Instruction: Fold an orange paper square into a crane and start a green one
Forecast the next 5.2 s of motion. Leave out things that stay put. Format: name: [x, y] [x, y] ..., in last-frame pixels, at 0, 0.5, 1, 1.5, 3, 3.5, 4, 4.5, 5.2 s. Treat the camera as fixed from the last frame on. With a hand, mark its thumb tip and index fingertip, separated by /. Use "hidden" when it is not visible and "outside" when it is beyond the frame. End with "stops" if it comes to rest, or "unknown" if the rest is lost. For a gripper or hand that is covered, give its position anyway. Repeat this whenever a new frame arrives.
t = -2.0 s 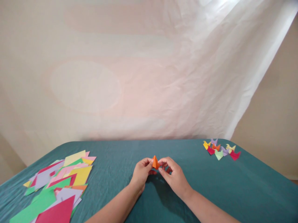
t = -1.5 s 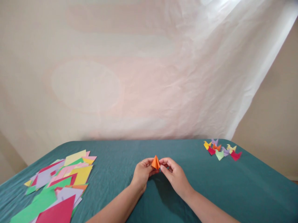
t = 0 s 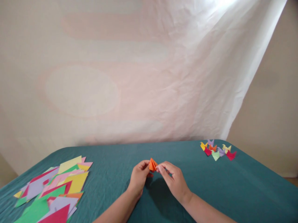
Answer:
orange folded paper crane: [153, 165] [153, 168] [157, 169] [156, 169] [156, 166] [156, 170] [156, 173] [158, 170] [156, 172]
left hand: [154, 165]/[155, 165] [157, 168]/[157, 167] [157, 167]/[157, 171] [155, 166]/[156, 169] [152, 167]/[152, 161] [153, 173]/[155, 174] [154, 172]/[155, 172] [153, 166]/[151, 169] [153, 168]/[155, 167]
right hand: [161, 168]/[157, 171] [160, 171]/[156, 166] [161, 165]/[160, 169] [161, 166]/[159, 162] [164, 166]/[159, 163] [161, 172]/[159, 171] [159, 172]/[160, 173] [162, 167]/[163, 169] [161, 171]/[159, 168]

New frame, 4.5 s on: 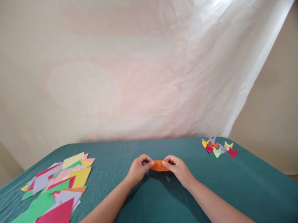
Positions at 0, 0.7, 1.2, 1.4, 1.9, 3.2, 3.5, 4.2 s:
left hand: [154, 163]/[152, 165] [154, 165]/[156, 164] [158, 169]/[157, 166] [157, 168]/[156, 165] [155, 163]/[155, 162] [156, 167]/[155, 163] stops
right hand: [163, 163]/[164, 165] [162, 167]/[160, 164] [161, 169]/[160, 165] [161, 167]/[160, 164] stops

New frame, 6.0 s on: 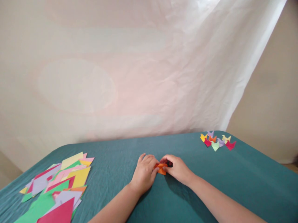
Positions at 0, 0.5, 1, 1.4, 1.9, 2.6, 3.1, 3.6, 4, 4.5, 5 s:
left hand: [157, 168]/[161, 167] [158, 168]/[161, 167] [158, 167]/[161, 167] [158, 168]/[161, 168] [157, 167]/[159, 168] [153, 167]/[157, 165] [156, 168]/[158, 168] [156, 167]/[159, 167] [156, 168]/[159, 170] [155, 163]/[157, 162] [157, 162]/[160, 157]
right hand: [165, 168]/[161, 164] [165, 167]/[161, 166] [164, 166]/[163, 167] [164, 166]/[163, 168] [167, 163]/[164, 165] [161, 167]/[159, 169] [160, 167]/[157, 168] [160, 167]/[158, 169] [159, 169]/[159, 171] [160, 166]/[160, 169] [160, 164]/[156, 162]

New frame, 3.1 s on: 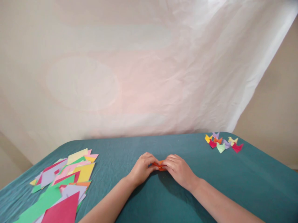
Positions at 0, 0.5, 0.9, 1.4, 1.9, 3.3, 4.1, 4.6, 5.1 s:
orange folded paper crane: [161, 166] [162, 169] [162, 171] [162, 169] [160, 166] [159, 162] [163, 163] [162, 163] [166, 169]
left hand: [159, 167]/[161, 167] [159, 166]/[162, 166] [159, 167]/[162, 169] [159, 162]/[160, 161] [160, 161]/[164, 157] [159, 157]/[161, 158] [162, 160]/[165, 161] [159, 160]/[162, 161] [163, 160]/[164, 164]
right hand: [163, 167]/[160, 167] [163, 166]/[162, 168] [163, 169]/[162, 170] [164, 166]/[163, 169] [164, 163]/[159, 162] [166, 159]/[163, 159] [167, 158]/[165, 160] [167, 159]/[164, 157] [166, 158]/[164, 160]

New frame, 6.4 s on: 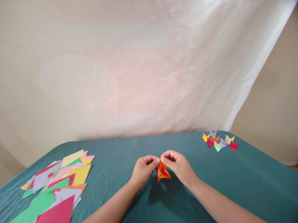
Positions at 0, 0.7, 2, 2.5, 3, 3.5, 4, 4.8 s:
orange folded paper crane: [163, 172] [163, 172] [164, 172] [164, 173] [165, 166] [163, 166] [162, 165] [160, 164]
left hand: [161, 160]/[162, 165] [161, 160]/[162, 166] [160, 162]/[162, 166] [160, 164]/[161, 168] [161, 166]/[162, 164] [159, 162]/[159, 163] stops

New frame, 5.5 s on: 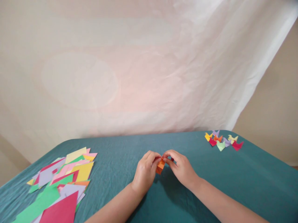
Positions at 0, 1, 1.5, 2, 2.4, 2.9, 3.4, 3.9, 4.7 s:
orange folded paper crane: [161, 166] [160, 168] [159, 169] [159, 170] [157, 171] [157, 162] [161, 161] [160, 163] [158, 153]
left hand: [159, 159]/[162, 161] [161, 160]/[162, 162] [160, 158]/[163, 162] [159, 160]/[162, 164] [158, 161]/[159, 165] [154, 155]/[154, 158] [154, 152]/[156, 150] [156, 160]/[159, 159] [156, 161]/[157, 155]
right hand: [165, 159]/[164, 161] [166, 161]/[165, 162] [164, 160]/[164, 160] [164, 161]/[164, 165] [163, 161]/[164, 165] [165, 156]/[162, 160] [166, 157]/[164, 160] [167, 157]/[166, 161] [168, 159]/[162, 151]

